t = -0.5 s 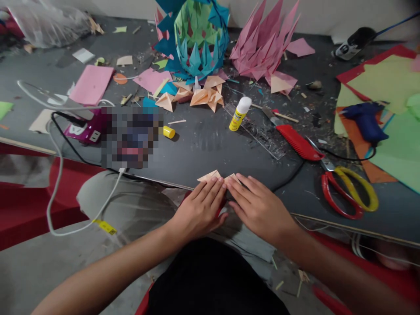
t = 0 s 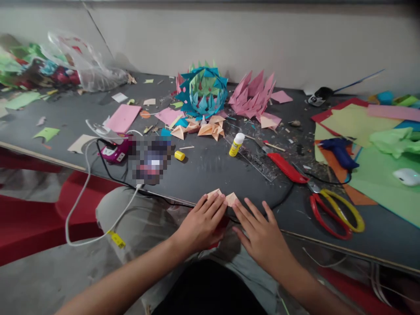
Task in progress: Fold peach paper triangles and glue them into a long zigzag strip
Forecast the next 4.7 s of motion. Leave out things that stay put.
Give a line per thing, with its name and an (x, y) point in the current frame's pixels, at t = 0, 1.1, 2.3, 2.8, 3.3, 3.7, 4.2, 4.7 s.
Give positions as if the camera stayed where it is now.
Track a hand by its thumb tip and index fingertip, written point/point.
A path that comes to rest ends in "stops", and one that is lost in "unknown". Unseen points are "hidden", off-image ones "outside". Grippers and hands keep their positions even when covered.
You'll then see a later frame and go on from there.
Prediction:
yellow glue stick: (236, 145) (236, 145) (232, 179) (249, 170) (244, 168) (235, 176) (235, 175) (259, 159)
peach paper zigzag strip: (222, 197) (221, 199) (212, 186) (220, 184) (223, 184) (221, 184) (220, 184) (220, 187)
left hand: (224, 227)/(227, 202) (227, 230)/(226, 200) (234, 218)/(223, 190) (223, 194)/(221, 192) (221, 189)/(222, 188) (221, 192)/(223, 190) (221, 192)/(223, 192) (221, 190)/(221, 183)
right hand: (236, 223)/(230, 204) (239, 218)/(232, 200) (227, 184)/(233, 187) (246, 168)/(244, 171) (239, 168)/(237, 169) (228, 183)/(230, 183) (230, 178)/(234, 184) (252, 161)/(250, 153)

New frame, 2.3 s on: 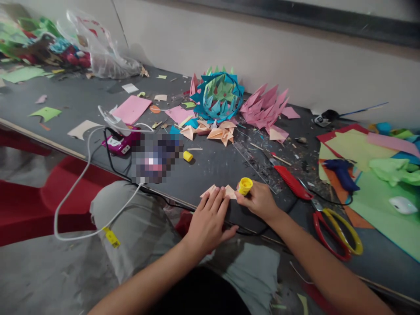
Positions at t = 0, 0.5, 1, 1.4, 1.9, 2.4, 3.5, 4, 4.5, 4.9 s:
yellow glue stick: (244, 187) (263, 181) (258, 178) (248, 186) (247, 184) (275, 171) (264, 164) stops
peach paper zigzag strip: (220, 192) (230, 192) (232, 192) (231, 191) (229, 191) (230, 195) (226, 191) stops
folded peach paper triangle: hidden hidden hidden hidden hidden hidden hidden (249, 207) (247, 216) (252, 208)
left hand: (238, 228)/(229, 197) (229, 201)/(227, 199) (228, 196)/(228, 195) (227, 200)/(229, 197) (227, 200)/(228, 200) (228, 197)/(228, 191) (193, 124)/(192, 120) (254, 213)/(256, 199) (247, 222)/(248, 221) (246, 213)/(246, 208)
right hand: (235, 192)/(239, 196) (256, 178)/(253, 181) (249, 178)/(246, 178) (236, 191)/(237, 191) (238, 187)/(240, 193) (264, 172)/(261, 164) (263, 187)/(260, 181) (259, 211)/(252, 211) (255, 225)/(253, 216) (256, 215)/(254, 217)

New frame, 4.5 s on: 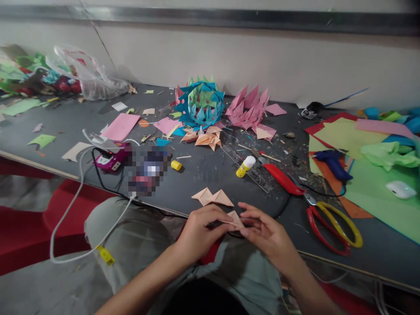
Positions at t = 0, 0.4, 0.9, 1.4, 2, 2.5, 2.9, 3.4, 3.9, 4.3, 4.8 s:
peach paper zigzag strip: (213, 198) (213, 198) (222, 195) (224, 196) (227, 200) (226, 200) (224, 200) (216, 196) (216, 196) (216, 197) (219, 198)
folded peach paper triangle: (234, 220) (239, 212) (236, 200) (234, 201) (234, 200) (233, 199) (233, 200) (233, 199) (234, 199) stops
left hand: (234, 227)/(235, 226) (233, 218)/(233, 212) (227, 205)/(228, 206) (226, 202)/(226, 203) (225, 199)/(226, 202) (224, 200)/(224, 201) (223, 197)/(226, 201) (236, 240)/(229, 207) (241, 237)/(230, 203) (230, 224)/(229, 203) (211, 169)/(204, 178)
right hand: (242, 230)/(242, 220) (244, 218)/(244, 221) (242, 201)/(240, 203) (239, 203)/(237, 206) (238, 203)/(232, 203) (238, 207)/(230, 202) (239, 211)/(228, 204) (240, 210)/(226, 206) (240, 218)/(228, 205) (239, 224)/(228, 209) (240, 217)/(245, 228)

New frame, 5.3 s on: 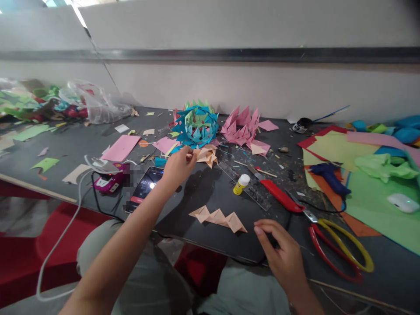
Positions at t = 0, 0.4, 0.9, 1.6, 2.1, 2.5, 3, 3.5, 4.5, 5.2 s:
folded peach paper triangle: hidden (238, 216) (243, 222) (264, 216) (268, 229) (261, 225) (258, 227) (260, 237) (265, 253) (234, 251)
folded peach paper triangle: hidden (233, 220) (237, 223) (267, 260) (257, 241) (257, 241) (257, 241) (257, 241) (257, 241) (236, 199)
left hand: (196, 157)/(195, 158) (228, 214)/(227, 214) (228, 215)/(225, 216) (259, 255)/(265, 257) (263, 219)/(263, 225) (258, 229)/(258, 219) (251, 229)/(251, 222) (258, 238)/(253, 240) (259, 258)/(270, 262) (238, 259)/(234, 262)
right hand: (258, 230)/(256, 234) (243, 224)/(242, 204) (250, 231)/(250, 218) (269, 224)/(276, 208) (269, 239)/(269, 213) (272, 228)/(272, 224) (267, 234)/(267, 228) (269, 233)/(267, 235) (267, 252)/(264, 255) (247, 206)/(243, 207)

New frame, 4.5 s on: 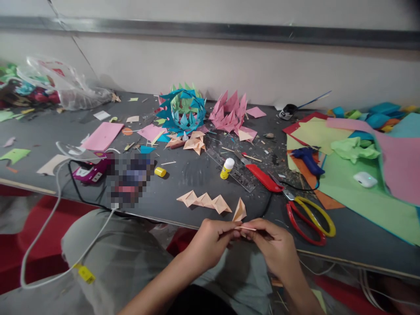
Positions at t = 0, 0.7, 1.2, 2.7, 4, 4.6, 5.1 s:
yellow glue stick: (226, 169) (226, 169) (226, 169) (238, 200) (251, 185) (235, 174) (224, 167)
folded peach paper triangle: (244, 228) (216, 229) (231, 229) hidden hidden hidden (253, 190)
folded peach paper triangle: (240, 210) (220, 183) stops
left hand: (239, 233)/(248, 236) (219, 235)/(216, 238) (236, 235)/(234, 237) (219, 216)/(222, 215) (218, 214)/(218, 216) (217, 214)/(215, 217) (218, 211)/(217, 214)
right hand: (246, 227)/(244, 230) (230, 189)/(227, 191) (234, 235)/(231, 235) (240, 199)/(240, 190) (242, 187)/(240, 171) (204, 180)/(207, 189) (261, 195)/(262, 194)

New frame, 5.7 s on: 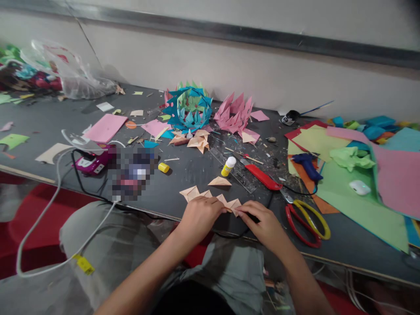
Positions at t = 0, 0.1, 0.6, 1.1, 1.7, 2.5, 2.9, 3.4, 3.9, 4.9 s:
peach paper zigzag strip: (207, 196) (207, 195) (208, 194) (208, 195) (207, 195) (206, 196) (207, 195) (206, 195) (212, 197) (208, 205)
left hand: (222, 209)/(221, 212) (222, 209)/(220, 212) (223, 206)/(220, 208) (222, 206)/(220, 208) (224, 206)/(221, 208) (224, 205)/(222, 208) (224, 207)/(222, 209) (227, 207)/(226, 207) (235, 233)/(231, 208) (218, 238)/(214, 207)
right hand: (239, 211)/(234, 213) (239, 212)/(235, 215) (235, 204)/(230, 207) (235, 203)/(230, 208) (232, 205)/(229, 208) (234, 207)/(228, 208) (233, 207)/(228, 208) (236, 212)/(228, 207) (236, 235)/(228, 210) (219, 233)/(217, 210)

